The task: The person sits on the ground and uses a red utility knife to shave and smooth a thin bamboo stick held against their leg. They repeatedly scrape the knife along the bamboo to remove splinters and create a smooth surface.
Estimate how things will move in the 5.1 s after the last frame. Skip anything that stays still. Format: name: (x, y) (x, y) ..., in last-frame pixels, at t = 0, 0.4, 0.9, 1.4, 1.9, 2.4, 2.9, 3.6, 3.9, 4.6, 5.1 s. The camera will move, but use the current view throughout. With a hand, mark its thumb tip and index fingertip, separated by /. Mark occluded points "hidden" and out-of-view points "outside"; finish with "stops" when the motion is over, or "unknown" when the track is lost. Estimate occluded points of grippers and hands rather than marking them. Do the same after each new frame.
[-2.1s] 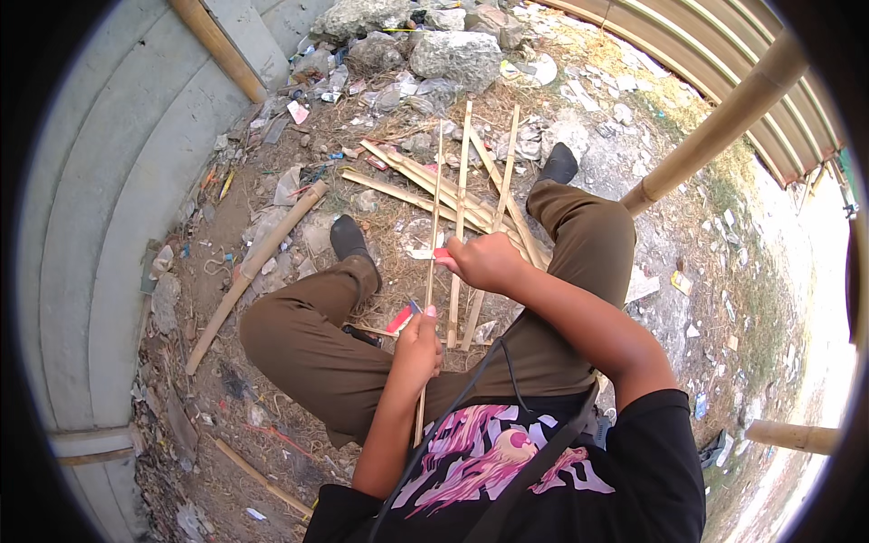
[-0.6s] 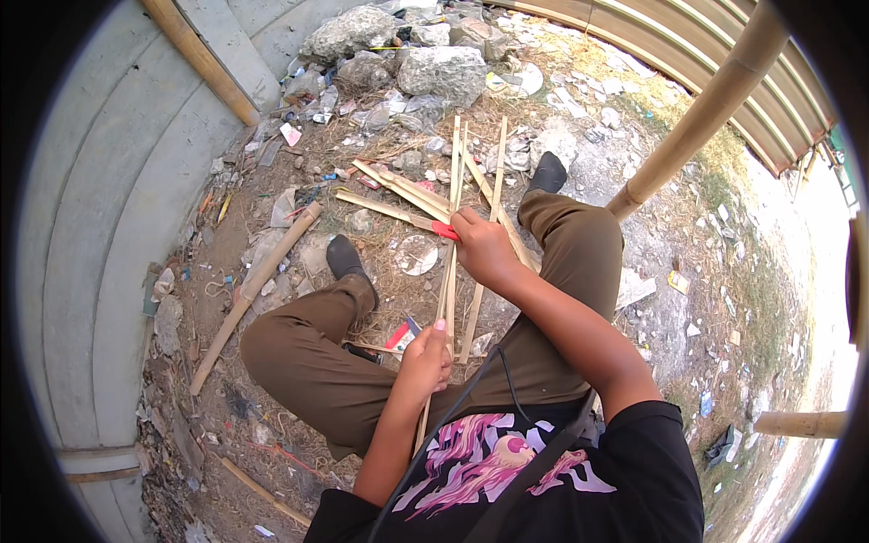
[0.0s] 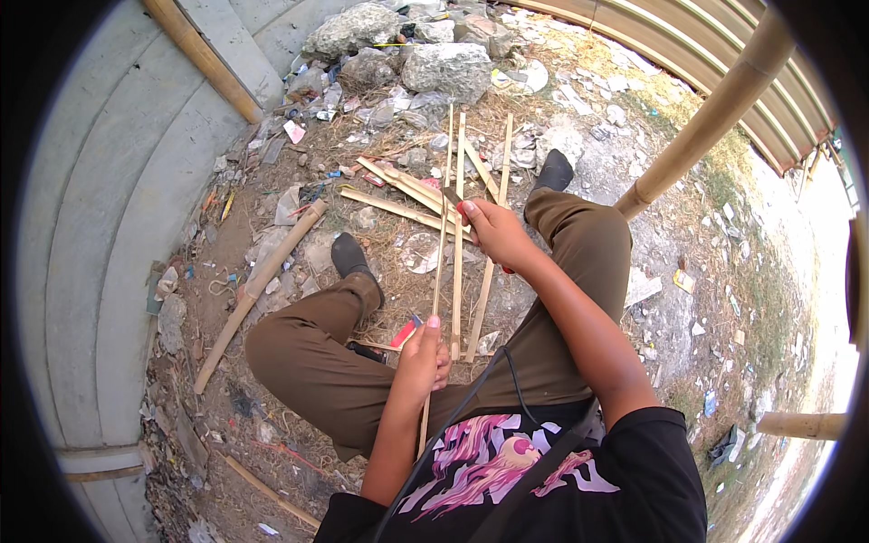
red utility knife: (464, 214) (468, 231) (478, 215) (488, 199) (496, 205) (471, 190) (462, 205) (469, 190) (463, 203) (474, 187) (477, 180)
thin bamboo stick: (439, 271) (445, 280) (447, 277) (450, 276) (436, 268) (443, 265) (443, 270) (448, 269) (443, 273) (450, 270) (456, 267)
left hand: (433, 317)/(439, 339) (442, 323)/(446, 344) (445, 325)/(449, 345) (439, 321)/(445, 348) (429, 318)/(436, 346) (435, 322)/(447, 342) (438, 327)/(451, 342) (441, 329)/(454, 346) (438, 332)/(445, 351) (445, 338)/(439, 362) (447, 331)/(455, 352)
right hand: (467, 206)/(469, 223) (464, 228)/(475, 241) (459, 211)/(471, 235) (464, 211)/(474, 221) (480, 213)/(489, 216) (470, 194)/(489, 196) (462, 213)/(481, 204) (464, 198)/(487, 191) (462, 209)/(482, 204) (462, 192)/(473, 196) (468, 179)/(476, 182)

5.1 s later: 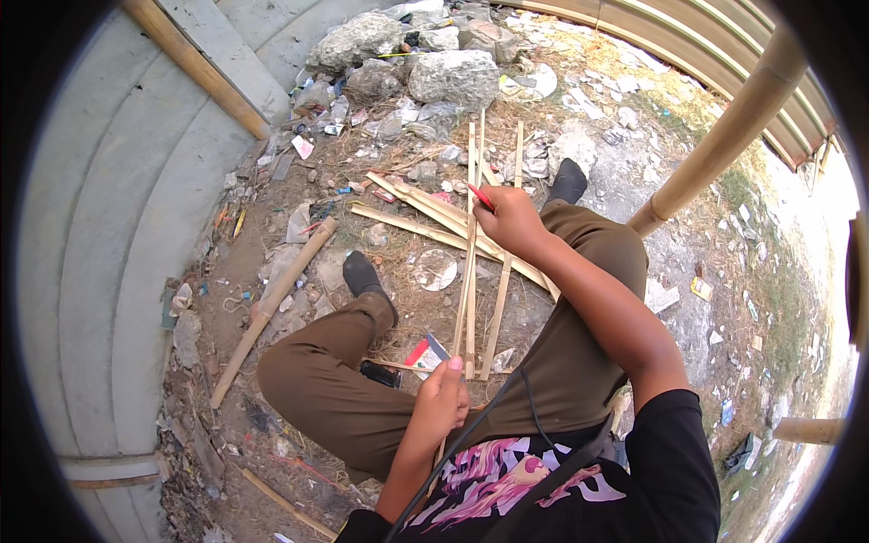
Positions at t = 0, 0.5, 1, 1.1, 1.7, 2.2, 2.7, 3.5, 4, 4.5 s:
red utility knife: (483, 200) (490, 181) (471, 203) (470, 206) (470, 195) (474, 192) (478, 206) (489, 192) (481, 197) (503, 219)
thin bamboo stick: (464, 292) (442, 284) (450, 288) (449, 290) (452, 287) (448, 289) (451, 294) (460, 293) stops
left hand: (456, 358)/(465, 378) (435, 346)/(444, 371) (444, 354)/(454, 372) (443, 354)/(453, 374) (448, 353)/(455, 376) (445, 360)/(451, 383) (450, 362)/(454, 386) (458, 364)/(456, 385) (461, 361)/(450, 381) (443, 363)/(457, 384)
right hand: (474, 200)/(482, 201) (494, 184)/(504, 204) (470, 208)/(489, 208) (469, 211)/(490, 212) (468, 197)/(484, 213) (475, 189)/(485, 205) (477, 199)/(486, 212) (472, 201)/(482, 213) (472, 209)/(482, 214) (484, 172)/(490, 183)

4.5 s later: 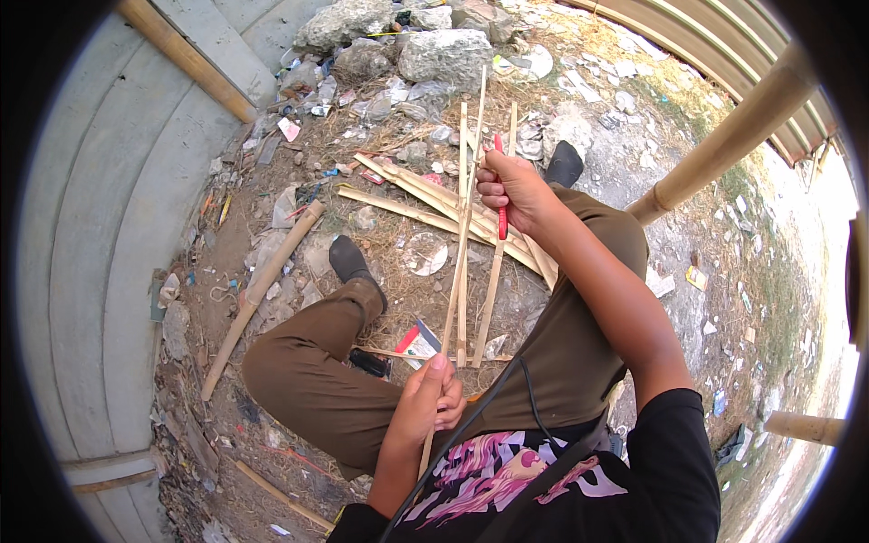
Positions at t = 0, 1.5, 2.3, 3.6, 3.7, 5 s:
red utility knife: (501, 204) (492, 156) (479, 211) (489, 163) (489, 164) (473, 189)
left hand: (437, 355)/(451, 377) (441, 374)/(445, 398) (445, 383)/(448, 408) stops
right hand: (481, 154)/(488, 165) (496, 161)/(514, 159) (479, 218)/(506, 210) (490, 179)/(474, 164) (489, 178)/(474, 163) (470, 201)/(491, 186)

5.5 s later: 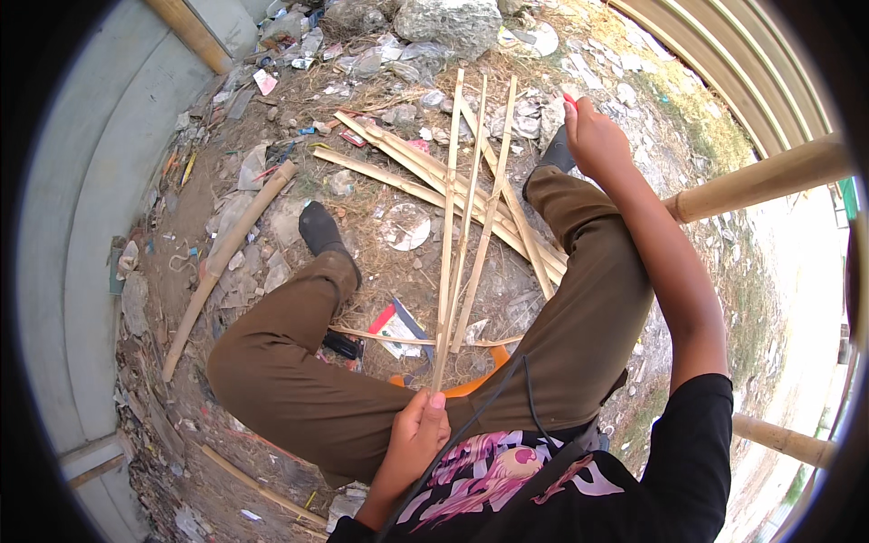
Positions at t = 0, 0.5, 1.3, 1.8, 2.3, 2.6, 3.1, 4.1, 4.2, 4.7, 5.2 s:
red utility knife: (569, 100) (471, 183) (469, 226) (502, 133) (473, 226) (474, 233) (508, 131) (459, 226) (458, 230) (454, 234) (558, 80)
thin bamboo stick: (456, 282) (450, 282) (452, 285) (473, 290) (459, 284) (457, 283) (474, 274) (441, 287) (437, 288) (454, 282) (470, 277)
left hand: (441, 397)/(443, 417) (424, 389)/(434, 418) (428, 390)/(438, 418) (442, 397)/(446, 422) (438, 391)/(451, 410) (435, 392)/(444, 414) (443, 402)/(442, 424) (412, 385)/(430, 416) (408, 385)/(428, 418) unknown
right hand: (560, 105)/(574, 113) (470, 202)/(495, 189) (474, 240)/(491, 226) (495, 157)/(517, 158) (478, 239)/(498, 229) (481, 247)/(501, 234) (505, 143)/(529, 151) (462, 240)/(486, 231) (461, 245)/(486, 235) (457, 248)/(481, 235) (542, 93)/(556, 108)

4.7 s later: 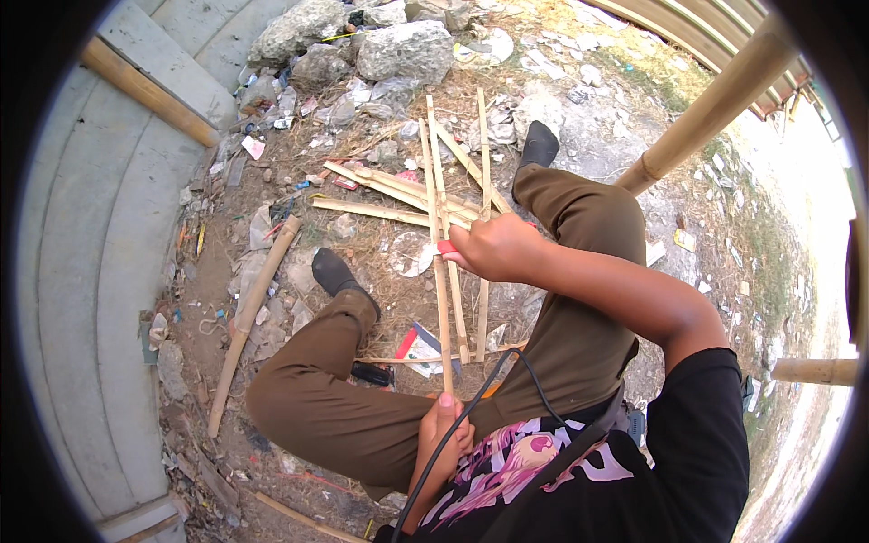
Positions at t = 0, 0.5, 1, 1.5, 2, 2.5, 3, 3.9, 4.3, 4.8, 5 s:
red utility knife: (447, 247) (503, 82) (484, 249) (480, 222) (495, 113) (486, 114) (477, 141) (485, 118) (496, 99) (508, 91) (488, 98)
thin bamboo stick: (454, 290) (468, 282) (466, 291) (468, 289) (477, 281) (472, 285) (464, 304) (460, 287) (469, 286) (476, 281) (453, 285)
right hand: (452, 259)/(472, 242) (492, 98)/(511, 107) (490, 262)/(511, 251) (490, 208)/(515, 203) (490, 125)/(514, 124) (483, 121)/(504, 117) (473, 147)/(497, 138) (463, 136)/(470, 112) (475, 102)/(479, 107) (480, 99)/(484, 105) (464, 101)/(466, 104)

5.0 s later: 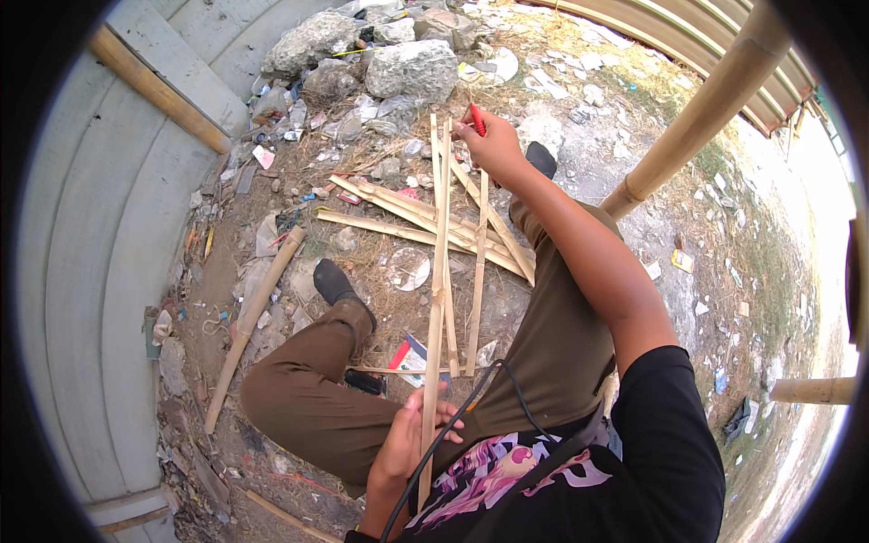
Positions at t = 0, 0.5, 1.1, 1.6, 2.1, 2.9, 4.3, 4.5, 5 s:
red utility knife: (478, 122) (450, 149) (440, 162) (498, 162) (447, 167) (461, 159) (446, 150) (501, 115) (433, 171)
thin bamboo stick: (437, 301) (417, 302) (429, 301) (432, 299) (434, 309) (443, 304) (422, 303) (432, 305) (423, 301)
left hand: (409, 395)/(441, 387) (419, 346)/(435, 347) (431, 357)/(444, 355) (428, 364)/(445, 364) (435, 368)/(448, 364) (443, 369)/(448, 364) (432, 376)/(442, 372) (432, 380)/(446, 378) (427, 374)/(439, 371)
right hand: (455, 125)/(457, 128) (443, 151)/(463, 159) (437, 166)/(460, 162) (480, 126)/(483, 143) (448, 164)/(460, 173) (438, 173)/(459, 182) (450, 163)/(455, 157) (493, 133)/(504, 127) (430, 180)/(458, 178)

